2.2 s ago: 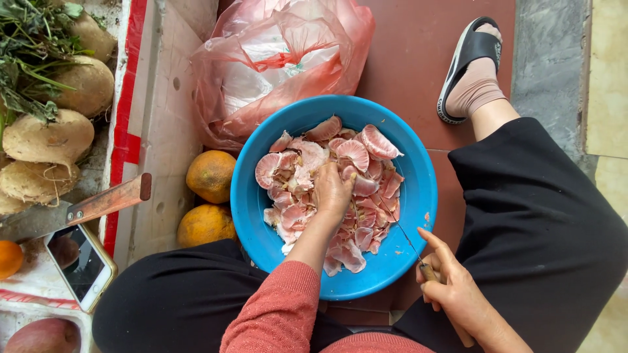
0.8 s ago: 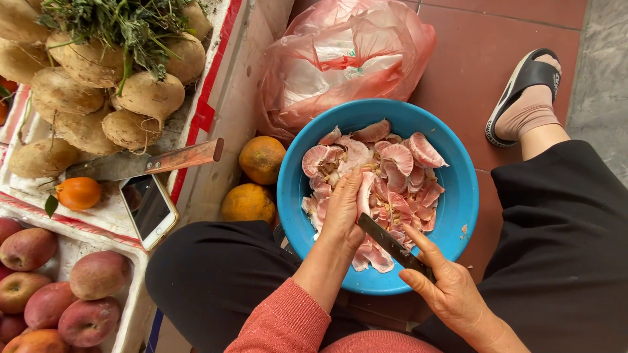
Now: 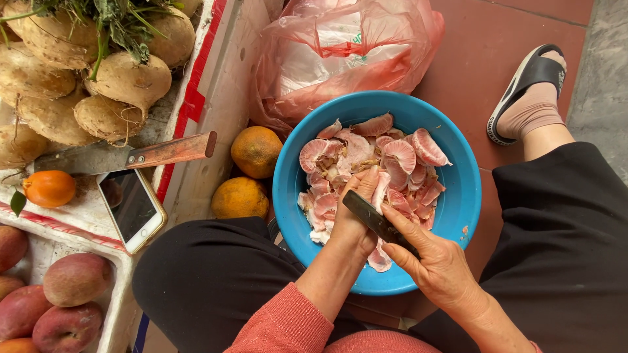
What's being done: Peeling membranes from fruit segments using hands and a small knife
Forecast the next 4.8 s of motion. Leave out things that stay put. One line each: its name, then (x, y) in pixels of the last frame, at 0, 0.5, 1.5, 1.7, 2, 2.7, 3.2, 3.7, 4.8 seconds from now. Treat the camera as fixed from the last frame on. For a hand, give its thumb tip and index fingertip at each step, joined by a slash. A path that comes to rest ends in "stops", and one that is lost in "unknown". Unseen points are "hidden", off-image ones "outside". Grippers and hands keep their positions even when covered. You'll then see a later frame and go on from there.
small knife with wooden handle: (399, 239) (428, 238) (409, 239) (404, 235) (440, 244) (455, 205) (435, 218) (372, 259) (373, 251)
pink pomelo segment: (380, 191) (383, 208) (388, 192) (387, 190) (388, 205) (397, 216) (411, 279) (396, 219) (397, 209)
left hand: (370, 171)/(375, 171) (383, 171)/(390, 174) (378, 171)/(384, 171) (379, 173)/(384, 174) (385, 174)/(387, 178) (405, 188)/(413, 193) (438, 256)/(442, 257) (398, 186)/(409, 190) (394, 178)/(393, 180)
right hand: (386, 253)/(385, 210) (434, 220)/(409, 208) (398, 254)/(397, 205) (392, 247)/(388, 204) (425, 224)/(409, 191) (452, 189)/(435, 159) (428, 190)/(421, 169) (400, 217)/(402, 203) (406, 215)/(406, 210)

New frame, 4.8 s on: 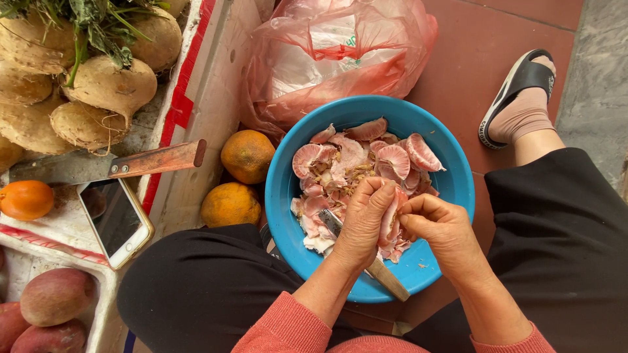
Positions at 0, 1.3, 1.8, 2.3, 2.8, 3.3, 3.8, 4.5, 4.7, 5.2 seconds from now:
pink pomelo segment: (391, 214) (379, 193) (380, 192) (369, 193) (371, 202) (388, 209) (373, 194) (405, 195) (405, 195) (412, 202)
left hand: (388, 182)/(387, 185) (368, 182)/(377, 165) (378, 193)/(370, 166) (348, 181)/(365, 166) (368, 177)/(370, 180) (388, 184)/(397, 183) (380, 180)/(364, 164) (403, 199)/(392, 180) (405, 202)/(392, 180) (393, 198)/(405, 189)
right hand: (401, 219)/(400, 215) (415, 205)/(411, 213) (383, 218)/(386, 219) (397, 216)/(398, 212) (403, 211)/(406, 216) (432, 167)/(434, 169) (396, 216)/(392, 211) (436, 199)/(434, 188) (429, 197)/(429, 192) (438, 202)/(432, 197)

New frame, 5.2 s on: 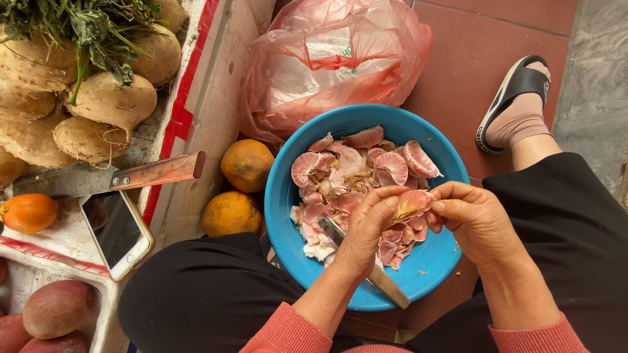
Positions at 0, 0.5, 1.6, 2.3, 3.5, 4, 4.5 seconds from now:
pink pomelo segment: (410, 205) (405, 213) (394, 212) (374, 201) (381, 201) (395, 212) (392, 210)
left hand: (391, 202)/(404, 192) (414, 214)/(413, 200) (386, 192)/(397, 183) (384, 186)/(377, 180) (372, 190)/(374, 168) (392, 196)/(388, 180) (386, 192)/(386, 177)
right hand: (437, 205)/(430, 200) (427, 212)/(420, 210) (418, 208)/(420, 207) (396, 224)/(403, 227) (386, 203)/(391, 195) (408, 202)/(407, 195) (415, 210)/(412, 207)

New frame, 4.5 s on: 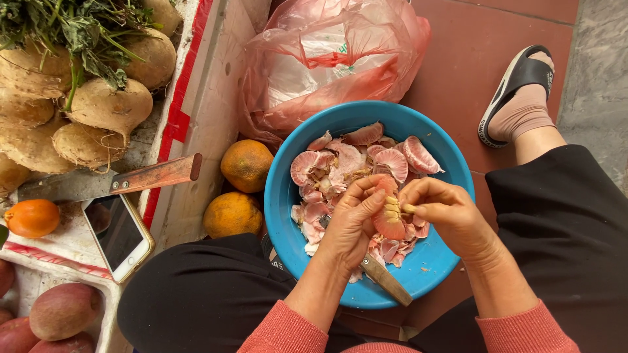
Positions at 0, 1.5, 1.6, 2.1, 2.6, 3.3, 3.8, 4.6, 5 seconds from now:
pink pomelo segment: (389, 209) (373, 199) (371, 198) (370, 197) (383, 196) (357, 193) (370, 191) (360, 192) (356, 193)
left hand: (382, 191)/(382, 176) (362, 180)/(365, 166) (361, 178)/(363, 164) (357, 179)/(359, 166) (374, 190)/(379, 177) (346, 181)/(350, 163) (358, 180)/(365, 164) (347, 179)/(351, 163) (340, 178)/(343, 160)
right hand: (411, 208)/(409, 205) (395, 192)/(390, 193) (394, 191)/(389, 190) (397, 197)/(400, 196) (383, 216)/(385, 214) (380, 195)/(382, 193) (373, 213)/(373, 207) (379, 197)/(384, 197) (393, 196)/(391, 188)

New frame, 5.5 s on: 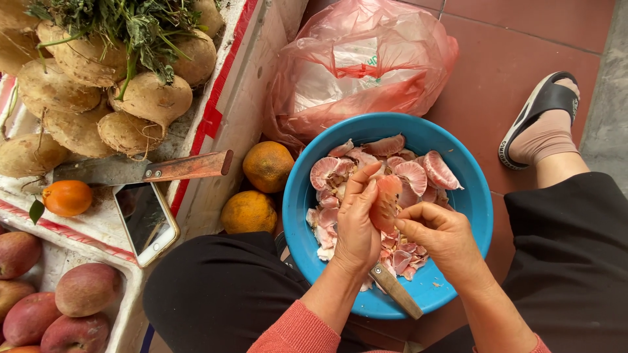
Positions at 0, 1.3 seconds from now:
right hand: (397, 223)/(397, 220) (393, 231)/(392, 234)

